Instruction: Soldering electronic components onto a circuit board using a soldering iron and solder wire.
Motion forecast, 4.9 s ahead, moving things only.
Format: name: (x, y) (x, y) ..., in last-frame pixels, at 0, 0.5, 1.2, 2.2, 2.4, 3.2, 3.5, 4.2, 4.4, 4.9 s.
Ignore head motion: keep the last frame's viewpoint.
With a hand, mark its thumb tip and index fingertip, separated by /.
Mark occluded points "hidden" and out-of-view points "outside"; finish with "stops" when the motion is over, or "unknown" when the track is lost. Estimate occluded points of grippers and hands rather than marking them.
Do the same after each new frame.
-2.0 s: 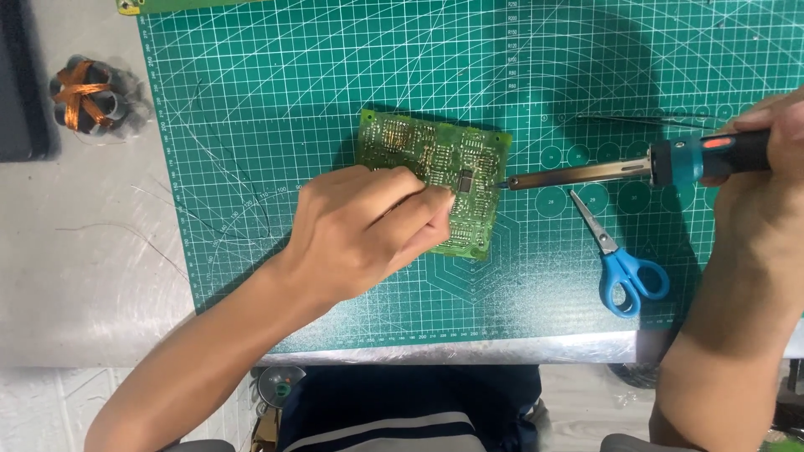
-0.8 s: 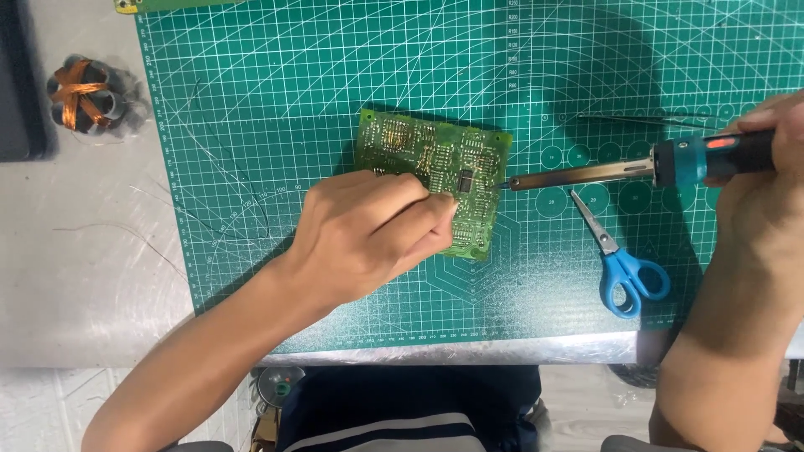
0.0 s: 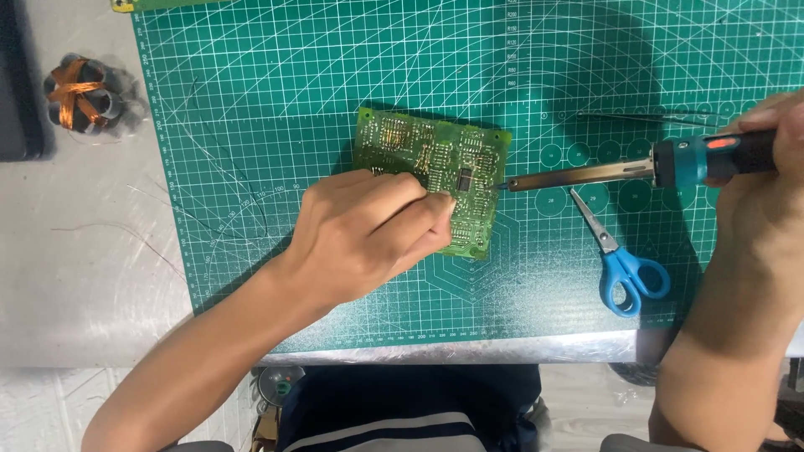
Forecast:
short thin piece of solder wire: (455, 198) (455, 198) (456, 198) (454, 197) (455, 197) (455, 197) (453, 193) (430, 187) (430, 183) (446, 199)
left hand: (432, 191)/(432, 218) (431, 192)/(433, 216) (436, 192)/(434, 214) (434, 190)/(435, 212) (435, 190)/(435, 213) (424, 191)/(434, 217) (434, 191)/(439, 211) (422, 202)/(424, 199) (423, 196)/(419, 197) (442, 206)/(434, 213)
right hand: (792, 120)/(746, 123) (789, 122)/(746, 122) (780, 117)/(738, 120) (791, 115)/(744, 119) (793, 114)/(747, 119) (795, 113)/(743, 117) (798, 113)/(747, 120) (773, 113)/(729, 121) (776, 106)/(739, 121) (767, 101)/(730, 123)

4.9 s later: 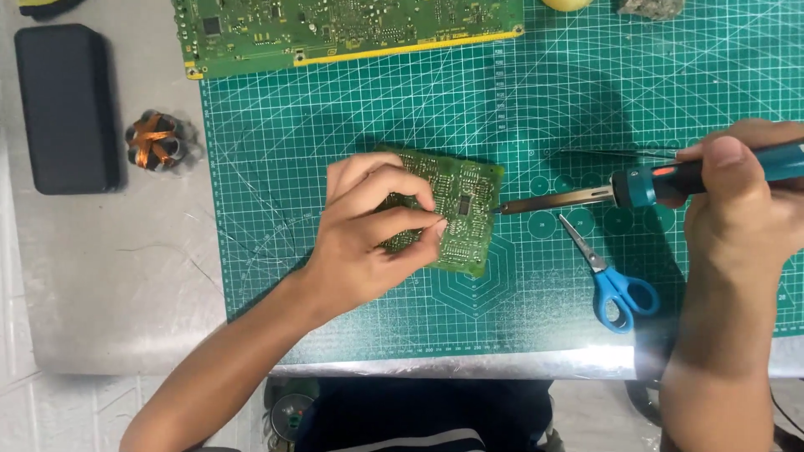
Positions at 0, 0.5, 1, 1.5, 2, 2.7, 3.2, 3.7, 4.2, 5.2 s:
right hand: (715, 136)/(692, 155) (728, 143)/(703, 159) (728, 151)/(699, 156) (728, 151)/(698, 155) (732, 153)/(707, 154) (735, 155)/(709, 157) (733, 154)/(704, 160) (737, 159)/(710, 157) (736, 153)/(705, 157) (732, 155)/(702, 157)

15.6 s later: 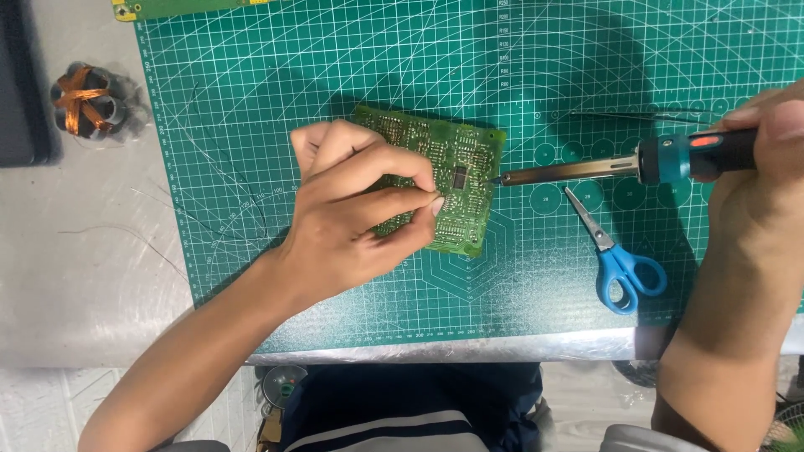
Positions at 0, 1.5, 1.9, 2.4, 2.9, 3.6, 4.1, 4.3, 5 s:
soldering iron with teal and black handle: (653, 161) (657, 157) (672, 151) (680, 147) (676, 150) (678, 157) (673, 162) (660, 167) (666, 168)
short thin piece of solder wire: (443, 196) (440, 194) (432, 170) (440, 179) (440, 167) (446, 198) (453, 189) (448, 189) (457, 178)
left hand: (439, 193)/(431, 214) (439, 194)/(425, 215) (420, 187)/(427, 185) (426, 196)/(432, 196) (398, 198)/(432, 160) (431, 194)/(428, 202) (445, 190)/(434, 196) (436, 187)/(432, 190) (448, 180)/(438, 192)
right hand: (774, 115)/(731, 120) (786, 113)/(742, 118) outside/(757, 119) outside/(770, 114) outside/(762, 111) outside/(757, 117) (802, 117)/(753, 122) (786, 122)/(740, 127) (789, 137)/(746, 128)

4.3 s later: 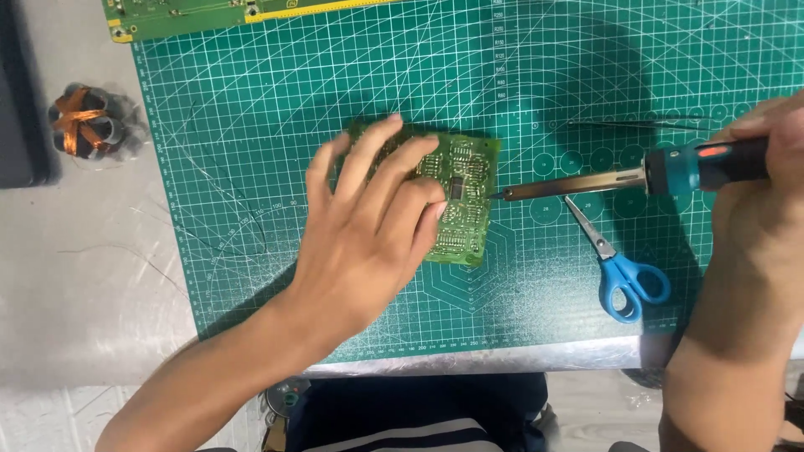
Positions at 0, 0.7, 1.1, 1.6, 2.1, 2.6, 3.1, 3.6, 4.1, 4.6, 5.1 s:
short thin piece of solder wire: (447, 201) (456, 189) (461, 192) (464, 190) (464, 191) stops
left hand: (435, 199)/(431, 202) (447, 192)/(437, 204) (450, 191)/(440, 209) (453, 189)/(443, 207) (453, 190)/(445, 207) (457, 184)/(444, 211) (454, 187)/(444, 213) (454, 194)/(443, 215) stops
right hand: (787, 126)/(741, 131) (790, 141)/(747, 132) (783, 138)/(738, 134) (779, 136)/(737, 135) (780, 131)/(734, 133) (776, 126)/(737, 129) (777, 127)/(733, 129) (779, 111)/(747, 127) (774, 106)/(750, 126) (771, 114)/(739, 134) (773, 129)/(739, 145)

